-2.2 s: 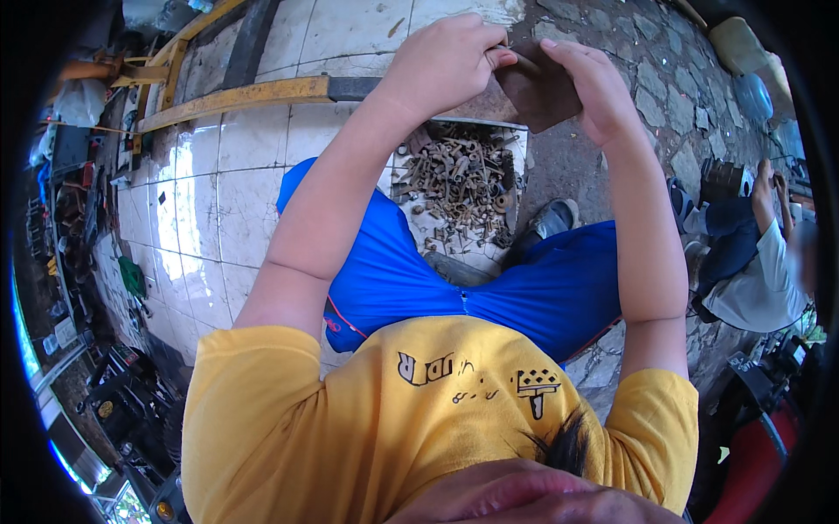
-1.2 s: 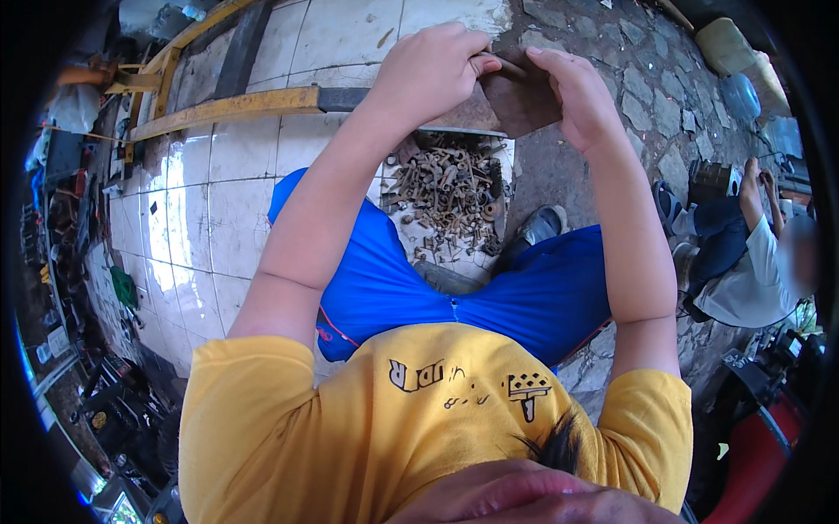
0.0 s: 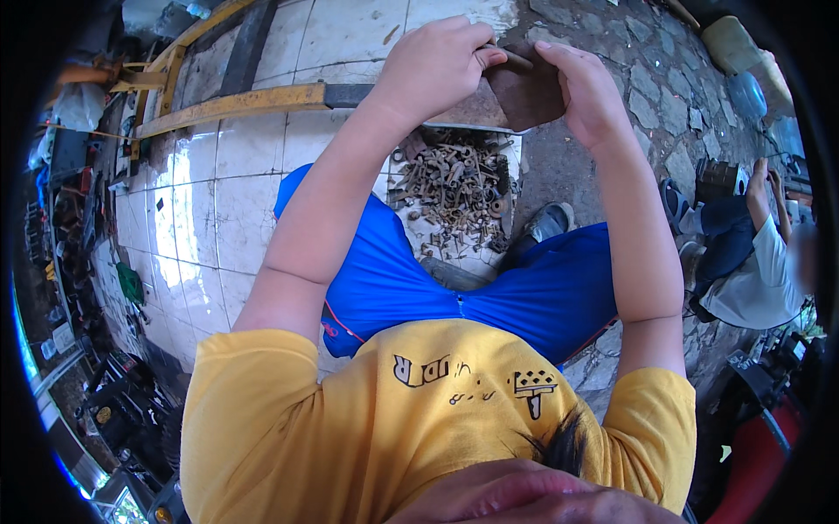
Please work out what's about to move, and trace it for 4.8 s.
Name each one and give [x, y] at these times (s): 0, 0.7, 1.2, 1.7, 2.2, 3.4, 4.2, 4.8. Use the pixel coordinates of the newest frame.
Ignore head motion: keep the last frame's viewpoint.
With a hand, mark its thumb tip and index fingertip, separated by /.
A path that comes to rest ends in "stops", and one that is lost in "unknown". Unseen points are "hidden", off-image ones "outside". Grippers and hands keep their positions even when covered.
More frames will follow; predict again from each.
brown sandpaper sheet: [527, 90] [521, 94] [524, 94] [527, 65] [533, 46] [530, 41] [520, 72] [526, 74]
long metal bolt: [506, 55] [501, 57] [502, 56] [506, 37] [504, 41] [495, 50] [492, 37] [491, 50]
left hand: [492, 56]/[481, 48] [495, 61]/[483, 51] [500, 62]/[488, 51] [501, 42]/[488, 25] [504, 48]/[492, 31] [507, 63]/[491, 48] [492, 43]/[479, 38] [492, 62]/[481, 42]
right hand: [541, 45]/[517, 52] [527, 51]/[508, 60] [534, 47]/[513, 54] [533, 51]/[521, 36] [530, 50]/[530, 28] [526, 55]/[527, 32] [541, 39]/[520, 39] [523, 51]/[516, 43]

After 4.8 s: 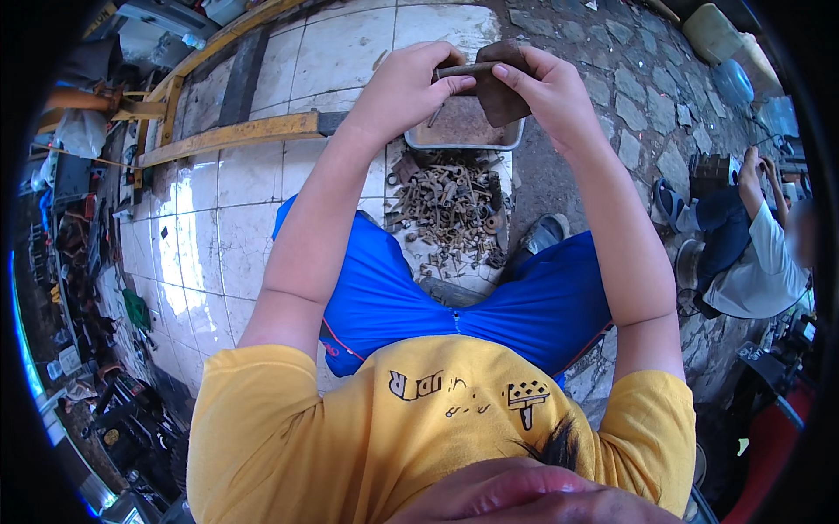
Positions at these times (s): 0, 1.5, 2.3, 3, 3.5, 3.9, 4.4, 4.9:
brown sandpaper sheet: [501, 89] [480, 112] [477, 101] [481, 81] [489, 63] [477, 95] [490, 72] [496, 79]
left hand: [467, 81]/[456, 62] [463, 70]/[454, 68] [472, 48]/[475, 48] [479, 93]/[465, 80] [468, 104]/[452, 92] [467, 110]/[458, 101] [470, 90]/[462, 82] [469, 88]/[453, 86]
right hand: [496, 68]/[489, 60] [498, 72]/[484, 80] [489, 72]/[479, 69] [494, 73]/[483, 53] [499, 73]/[483, 51] [487, 83]/[473, 65] [496, 60]/[484, 60] [502, 58]/[491, 64]

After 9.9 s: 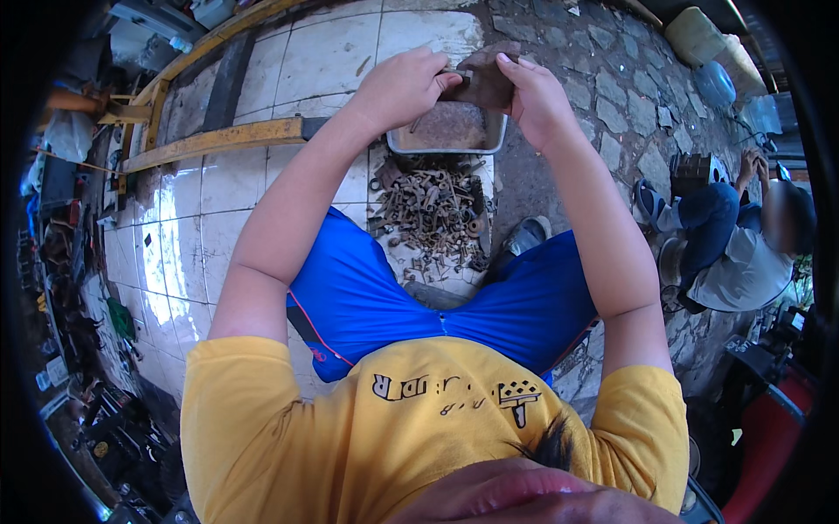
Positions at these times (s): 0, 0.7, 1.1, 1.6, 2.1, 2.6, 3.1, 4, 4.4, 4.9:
brown sandpaper sheet: [486, 79] [482, 72] [488, 69] [493, 66] [484, 69] [516, 58] [473, 90] stops
right hand: [493, 59]/[479, 66] [489, 59]/[476, 68] [497, 54]/[481, 60] [494, 56]/[479, 61] [491, 54]/[477, 60] [526, 44]/[510, 45] [481, 76]/[462, 73] [483, 59]/[461, 69] stops

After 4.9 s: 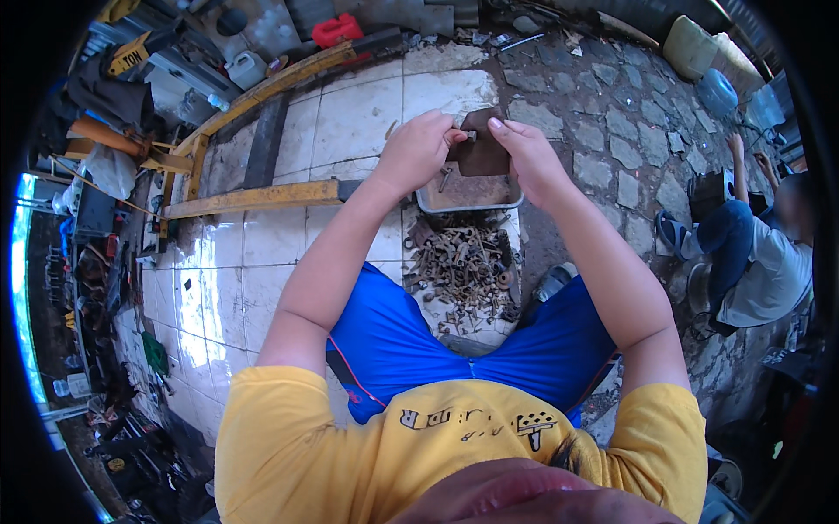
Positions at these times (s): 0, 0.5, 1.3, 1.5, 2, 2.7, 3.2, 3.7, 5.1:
brown sandpaper sheet: [484, 145] [481, 150] [481, 142] [488, 134] [488, 137] [487, 133] [513, 117] [496, 147] [479, 110]
long metal bolt: [465, 135] [463, 136] [463, 135] [461, 132] [465, 135] [463, 134] [459, 133] [461, 127] [446, 122]
left hand: [458, 137]/[445, 139] [450, 135]/[443, 137] [455, 135]/[441, 136] [457, 134]/[442, 137] [460, 136]/[444, 137] [456, 135]/[443, 136] [461, 138]/[452, 132] [466, 136]/[456, 122] [463, 117]/[466, 127]
right hand: [490, 121]/[473, 132] [489, 121]/[472, 129] [492, 117]/[477, 126] [496, 111]/[480, 121] [493, 116]/[477, 124] [491, 118]/[476, 125] [524, 99]/[506, 103] [498, 127]/[489, 127] [493, 112]/[486, 100]

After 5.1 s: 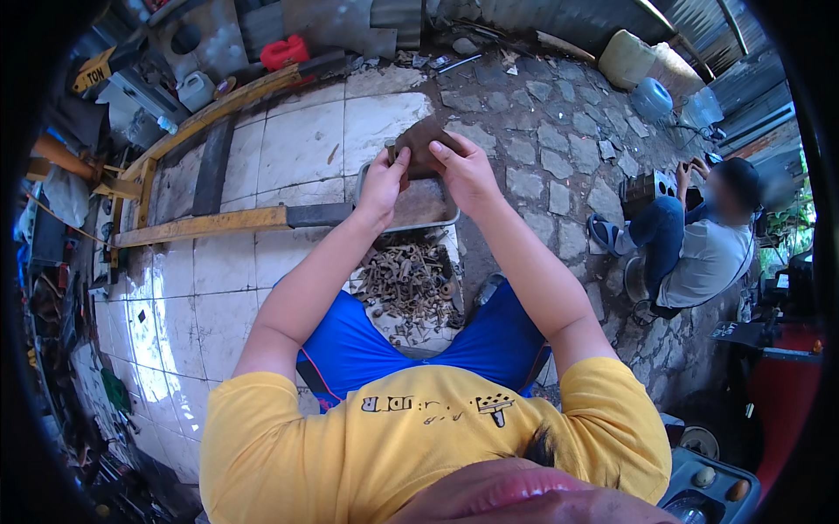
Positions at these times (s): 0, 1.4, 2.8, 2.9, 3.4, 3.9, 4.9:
brown sandpaper sheet: [422, 143] [418, 229] [429, 211] [433, 212] [429, 209] stops
long metal bolt: [392, 153] [415, 224] [416, 217] [421, 220] [413, 216] [407, 206] [401, 201]
left hand: [407, 148]/[409, 157] [425, 252]/[420, 243] [413, 221]/[407, 233] [415, 222]/[408, 233] [408, 216]/[399, 229] [403, 206]/[410, 228] [400, 207]/[403, 219]
right hand: [434, 145]/[429, 133] [422, 225]/[416, 209] [448, 201]/[432, 199] [451, 200]/[434, 198] [451, 200]/[432, 199] [455, 195]/[433, 190] [452, 196]/[433, 190]

